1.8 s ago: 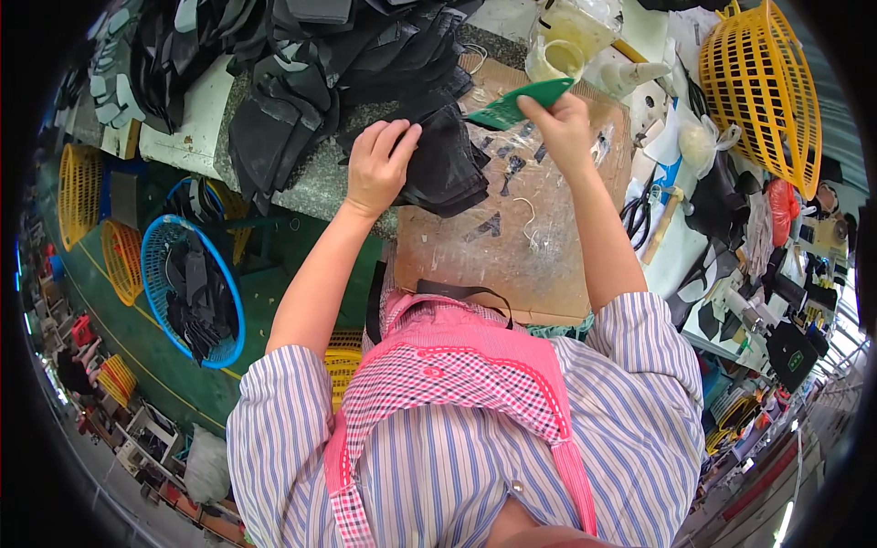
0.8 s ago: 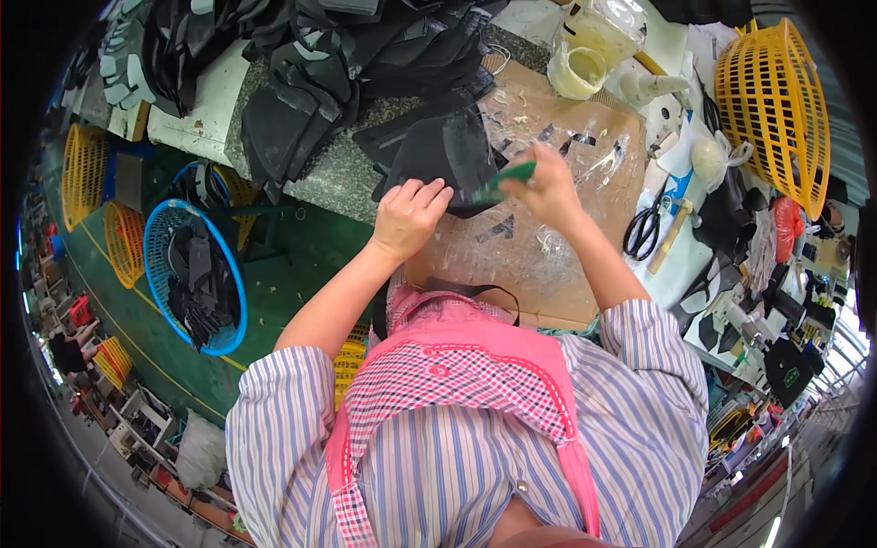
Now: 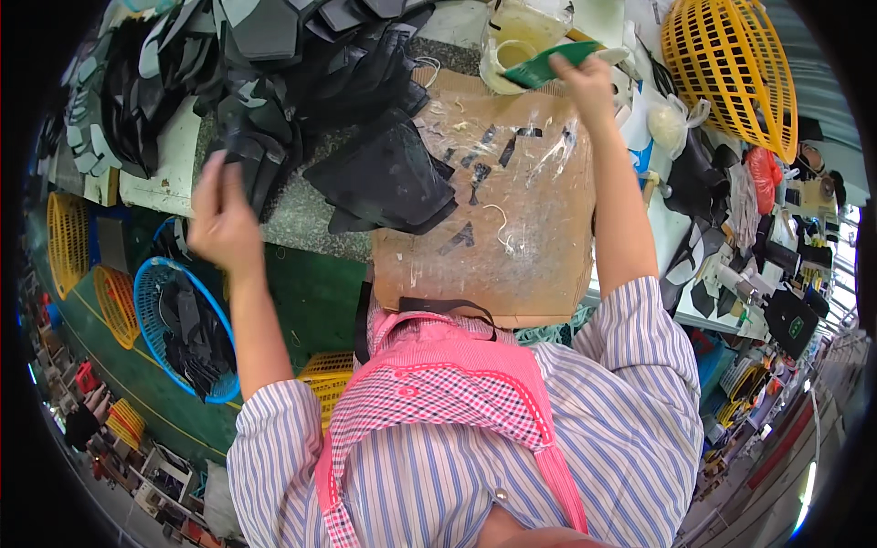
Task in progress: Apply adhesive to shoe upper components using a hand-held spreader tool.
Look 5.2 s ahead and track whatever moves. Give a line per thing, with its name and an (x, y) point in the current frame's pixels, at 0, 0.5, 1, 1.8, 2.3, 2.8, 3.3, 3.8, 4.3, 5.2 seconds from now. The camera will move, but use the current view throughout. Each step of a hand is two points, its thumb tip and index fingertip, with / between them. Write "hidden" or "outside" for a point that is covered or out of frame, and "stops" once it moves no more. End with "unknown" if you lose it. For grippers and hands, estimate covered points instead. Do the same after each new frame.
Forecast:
green plastic spreader: (551, 63) (449, 137) (536, 58) (440, 117) (414, 124) (427, 162) (551, 54) (426, 104) (534, 65) (472, 115)
black shoe upper piece: (249, 153) (236, 179) (236, 179) (236, 179) (236, 179) (236, 179) hidden hidden hidden hidden
black shoe upper piece: (386, 175) (386, 175) (400, 188) (301, 171) (375, 176) (374, 176) (261, 153) (229, 181) stops
black shoe upper piece: hidden hidden hidden hidden hidden hidden (379, 177) (379, 177) (396, 196) (319, 146)
left hand: (238, 174)/(227, 159) (390, 179)/(370, 141) (387, 198)/(381, 185) (267, 195)/(246, 199) (388, 229)/(386, 225) (387, 227)/(386, 222) (256, 172)/(232, 163) (379, 182)/(364, 144) (372, 205)/(374, 196) (336, 204)/(339, 194)
right hand: (555, 61)/(557, 60) (455, 147)/(454, 138) (548, 56)/(554, 56) (439, 129)/(437, 118) (418, 127)/(418, 117) (439, 171)/(439, 161) (555, 51)/(558, 58) (434, 118)/(432, 109) (550, 69)/(557, 60) (463, 127)/(466, 118)

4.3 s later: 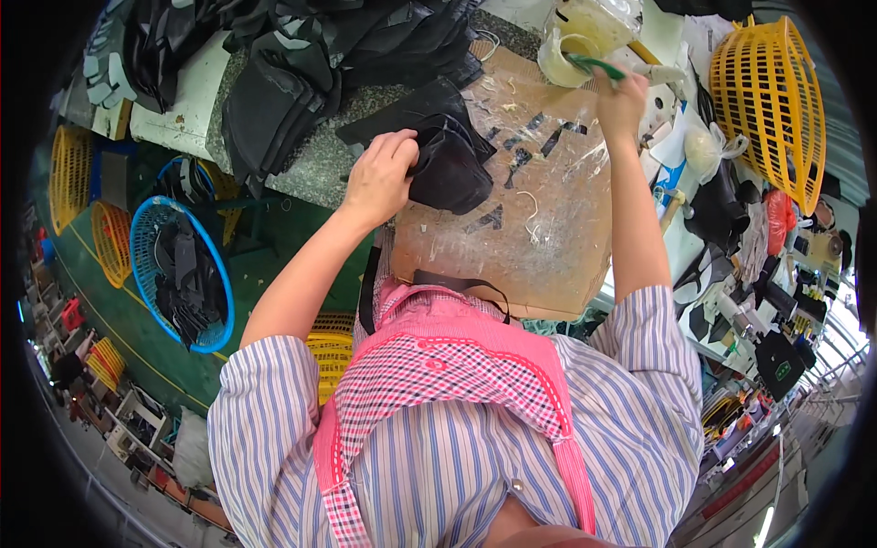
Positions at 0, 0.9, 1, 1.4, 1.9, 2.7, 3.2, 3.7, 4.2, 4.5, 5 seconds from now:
green plastic spreader: (592, 66) (528, 100) (506, 121) (479, 183) (511, 119) (626, 71) (579, 87) (562, 86) (475, 91) (493, 97) (492, 121)
black shoe upper piece: (441, 164) (377, 96) (410, 147) (418, 149) (312, 87) (266, 120) stops
black shoe upper piece: hidden hidden hidden hidden (424, 157) (424, 157) (424, 157) (424, 157) (421, 157) (322, 173) (431, 151)
left hand: (407, 168)/(412, 160) (377, 161)/(384, 151) (411, 191)/(417, 179) (417, 194)/(425, 183) (285, 97)/(277, 91) (372, 131)/(356, 110) (443, 153)/(433, 109) (453, 157)/(452, 145) (412, 191)/(390, 184) (340, 180)/(325, 150) (434, 200)/(437, 196)
right hand: (607, 73)/(614, 67) (516, 110)/(521, 102) (497, 128)/(501, 117) (484, 171)/(485, 162) (511, 124)/(511, 115) (628, 74)/(626, 72) (593, 86)/(589, 87) (579, 84)/(575, 84) (480, 98)/(484, 92) (496, 101)/(499, 94) (499, 114)/(499, 106)

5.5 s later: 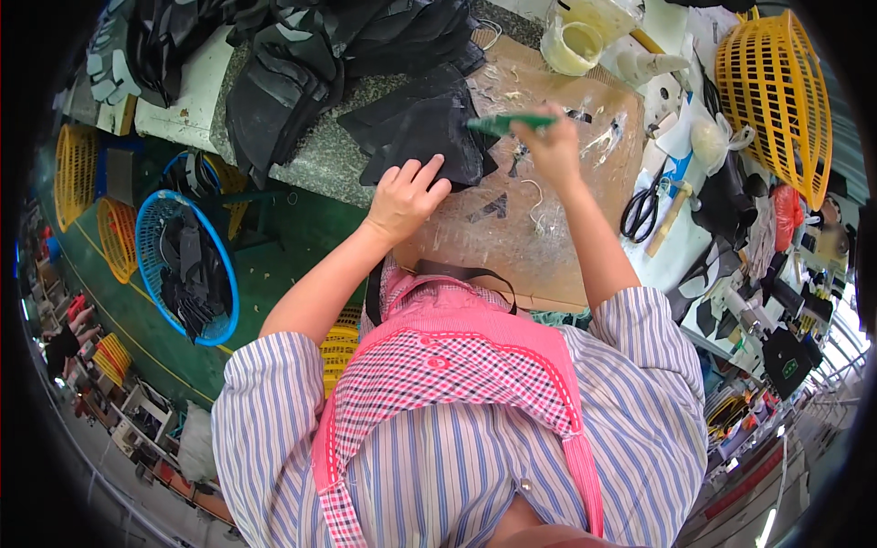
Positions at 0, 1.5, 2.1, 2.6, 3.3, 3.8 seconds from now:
green plastic spreader: (507, 123) (534, 152) (616, 65) (509, 92) (473, 115) (473, 110)
black shoe upper piece: (432, 140) (270, 106) stops
black shoe upper piece: hidden (436, 130) (436, 130) (431, 158) (411, 138) (413, 134)
left hand: (436, 193)/(436, 188) (432, 140)/(423, 110) (437, 174)/(441, 168) (424, 231)/(424, 210) (416, 173)/(419, 159) (411, 179)/(419, 161)
right hand: (517, 141)/(524, 131) (547, 139)/(551, 129) (628, 59)/(625, 63) (526, 83)/(528, 85) (479, 111)/(480, 104) (477, 119)/(486, 112)

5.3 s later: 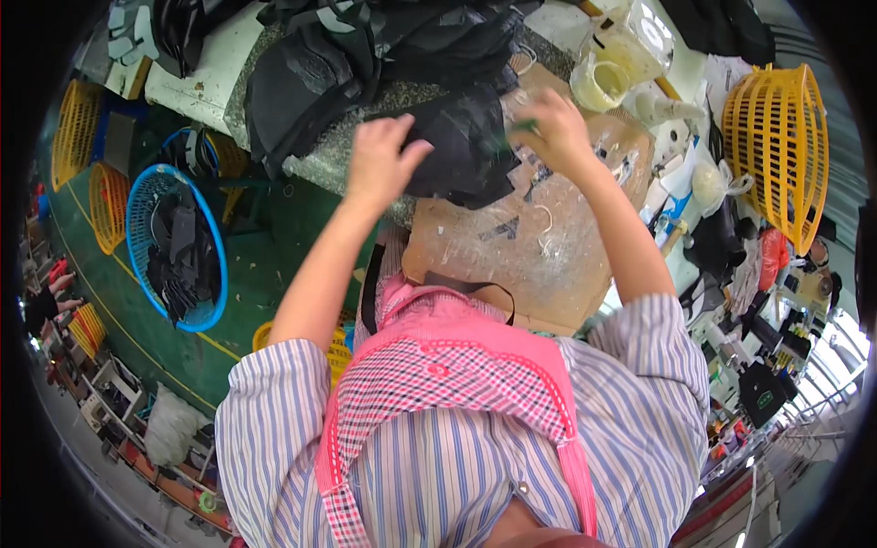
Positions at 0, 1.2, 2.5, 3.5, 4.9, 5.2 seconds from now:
green plastic spreader: (513, 132) (530, 124) (519, 94) (535, 138) (514, 122) (522, 167)
black shoe upper piece: (452, 144) (464, 145) (352, 46) (300, 90) stops
black shoe upper piece: hidden hidden (472, 140) (472, 140) (443, 147) (450, 148)
left hand: (424, 145)/(405, 116) (417, 166)/(424, 154) (327, 68)/(319, 52) (457, 117)/(460, 108) (439, 190)/(446, 181) (442, 186)/(445, 178)
right hand: (518, 131)/(519, 118) (530, 131)/(532, 120) (528, 105)/(531, 94) (542, 151)/(544, 138) (518, 129)/(516, 127) (529, 159)/(531, 154)

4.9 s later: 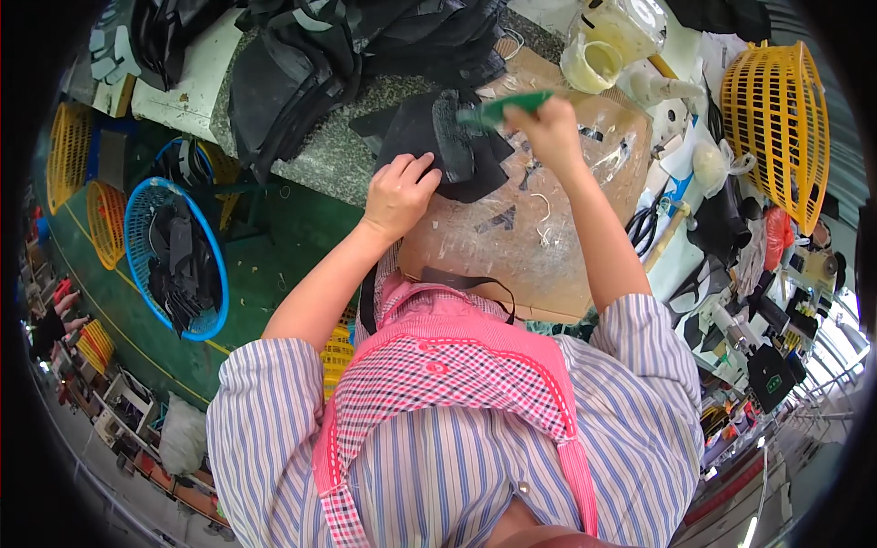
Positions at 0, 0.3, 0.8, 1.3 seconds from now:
green plastic spreader: (502, 108) (513, 154) (604, 90) (508, 151)
black shoe upper piece: (430, 140) (439, 140) (212, 78) (271, 100)
left hand: (430, 184)/(436, 174) (432, 180)/(435, 171) (222, 108)/(210, 97) (426, 126)/(417, 96)
right hand: (506, 115)/(504, 113) (520, 146)/(522, 141) (599, 90)/(597, 89) (513, 153)/(511, 147)

